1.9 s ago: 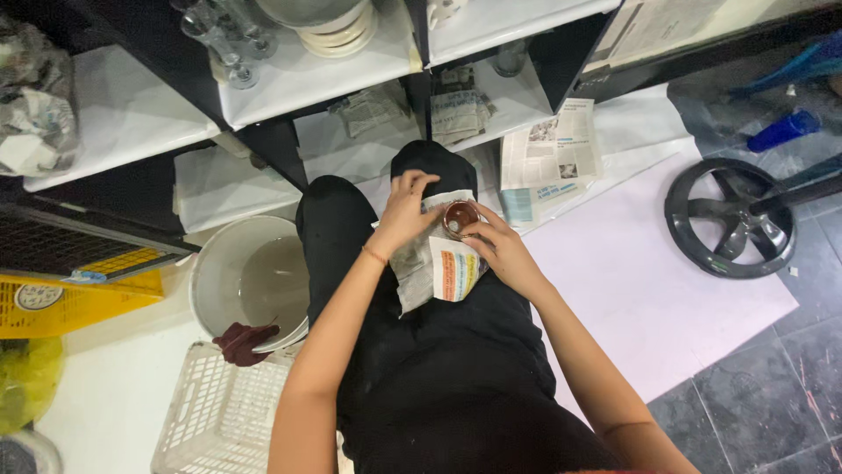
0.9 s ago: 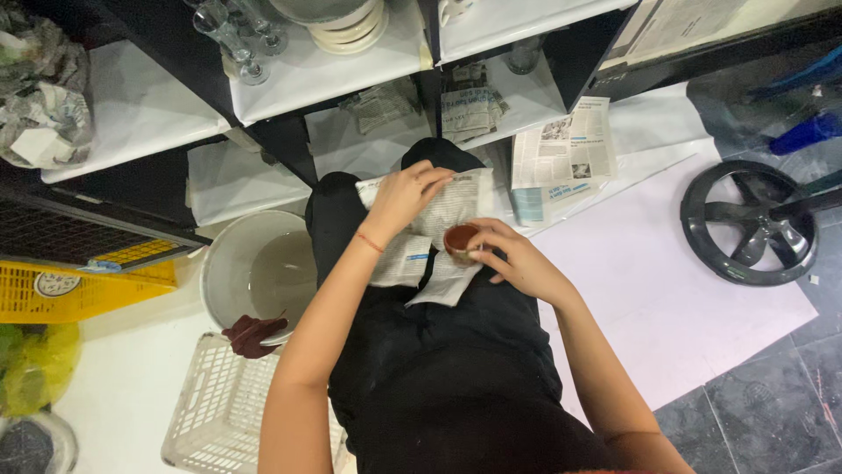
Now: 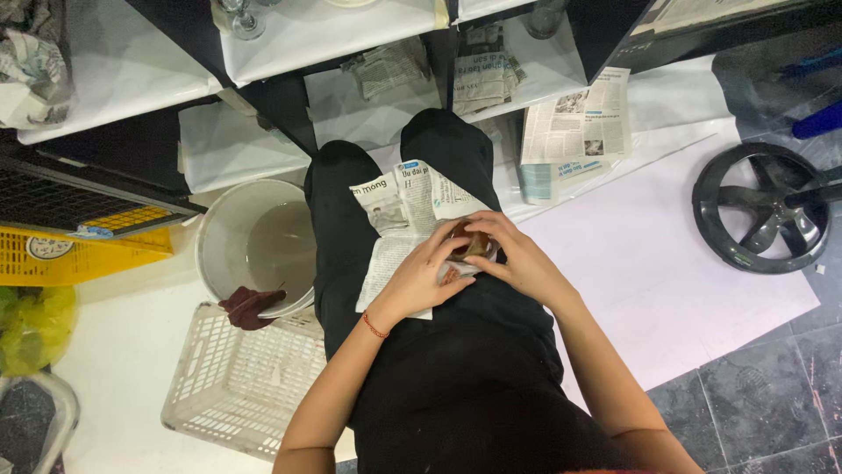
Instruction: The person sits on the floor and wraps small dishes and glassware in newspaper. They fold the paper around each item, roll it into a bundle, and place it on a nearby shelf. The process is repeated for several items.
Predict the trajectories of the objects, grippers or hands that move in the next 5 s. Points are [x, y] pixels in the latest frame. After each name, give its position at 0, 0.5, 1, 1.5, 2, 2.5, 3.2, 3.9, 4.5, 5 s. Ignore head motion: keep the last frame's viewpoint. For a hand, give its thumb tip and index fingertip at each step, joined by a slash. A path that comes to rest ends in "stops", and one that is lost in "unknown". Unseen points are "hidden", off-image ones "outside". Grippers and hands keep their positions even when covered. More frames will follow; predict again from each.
small brown ceramic cup: [475, 244] [477, 262] [474, 256] [476, 252] hidden hidden hidden hidden hidden hidden
newspaper sheet with colorful print: [412, 230] [419, 230] [422, 228] [425, 225] [423, 226] [427, 227] [425, 223] [431, 217] [437, 209] [455, 217]
left hand: [474, 288]/[468, 238] [471, 295]/[454, 281] [479, 264]/[468, 264] [481, 285]/[469, 269] [472, 257]/[470, 245] [461, 243]/[441, 214] [465, 266]/[463, 218] [463, 253]/[456, 209] [472, 259]/[464, 217] [471, 263]/[465, 223]
right hand: [467, 263]/[469, 228] [473, 285]/[472, 247] [489, 252]/[486, 247] [501, 245]/[504, 251] [477, 278]/[477, 245] [469, 268]/[467, 230] [473, 264]/[469, 223] [476, 251]/[473, 216] [469, 196]/[474, 193] [507, 211]/[513, 200]

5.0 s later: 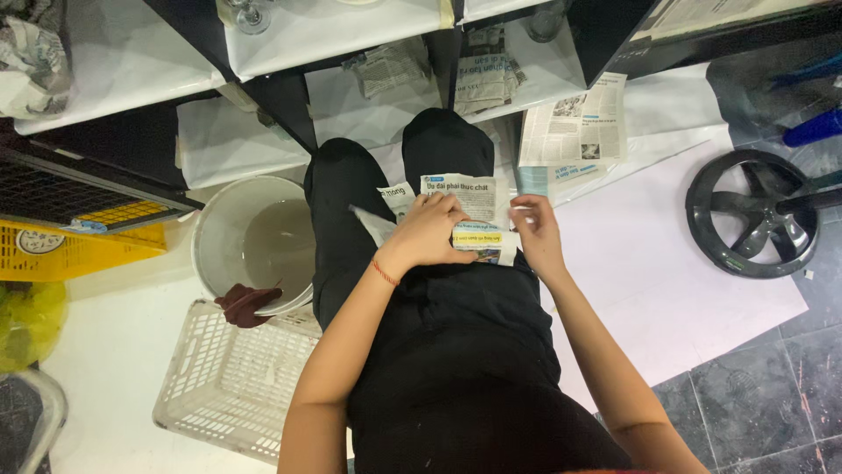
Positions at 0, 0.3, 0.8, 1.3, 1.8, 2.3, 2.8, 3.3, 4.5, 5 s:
newspaper sheet with colorful print: [458, 217] [459, 214] [452, 213] [456, 207] [422, 221] [436, 167] [434, 204] [421, 253] [424, 264] [436, 260]
left hand: [473, 263]/[468, 224] [472, 257]/[467, 222] [477, 244]/[475, 205] [462, 239]/[468, 202] [461, 228]/[478, 160] [487, 245]/[475, 229] [469, 234]/[463, 210] [474, 255]/[457, 221] [480, 274]/[451, 231] [483, 272]/[455, 229]
right hand: [509, 212]/[515, 201] [476, 264]/[478, 221] [471, 253]/[471, 211] [470, 242]/[476, 200] [464, 238]/[471, 195] [466, 214]/[482, 181] [464, 240]/[467, 202] [492, 278]/[472, 216] [484, 270]/[503, 223] [495, 325]/[503, 196]

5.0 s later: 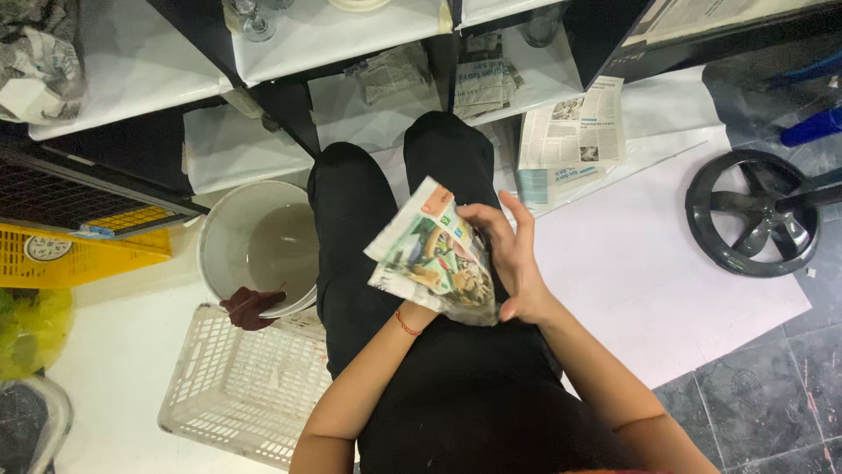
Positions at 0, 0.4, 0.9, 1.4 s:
newspaper sheet with colorful print: [437, 257] [440, 246] [462, 232] [429, 219]
left hand: [484, 269]/[455, 227] [483, 269]/[456, 227] [487, 269]/[459, 222] [474, 265]/[432, 220]
right hand: [496, 318]/[503, 192] [488, 236]/[494, 189] [495, 218]/[511, 191] [489, 233]/[479, 214]

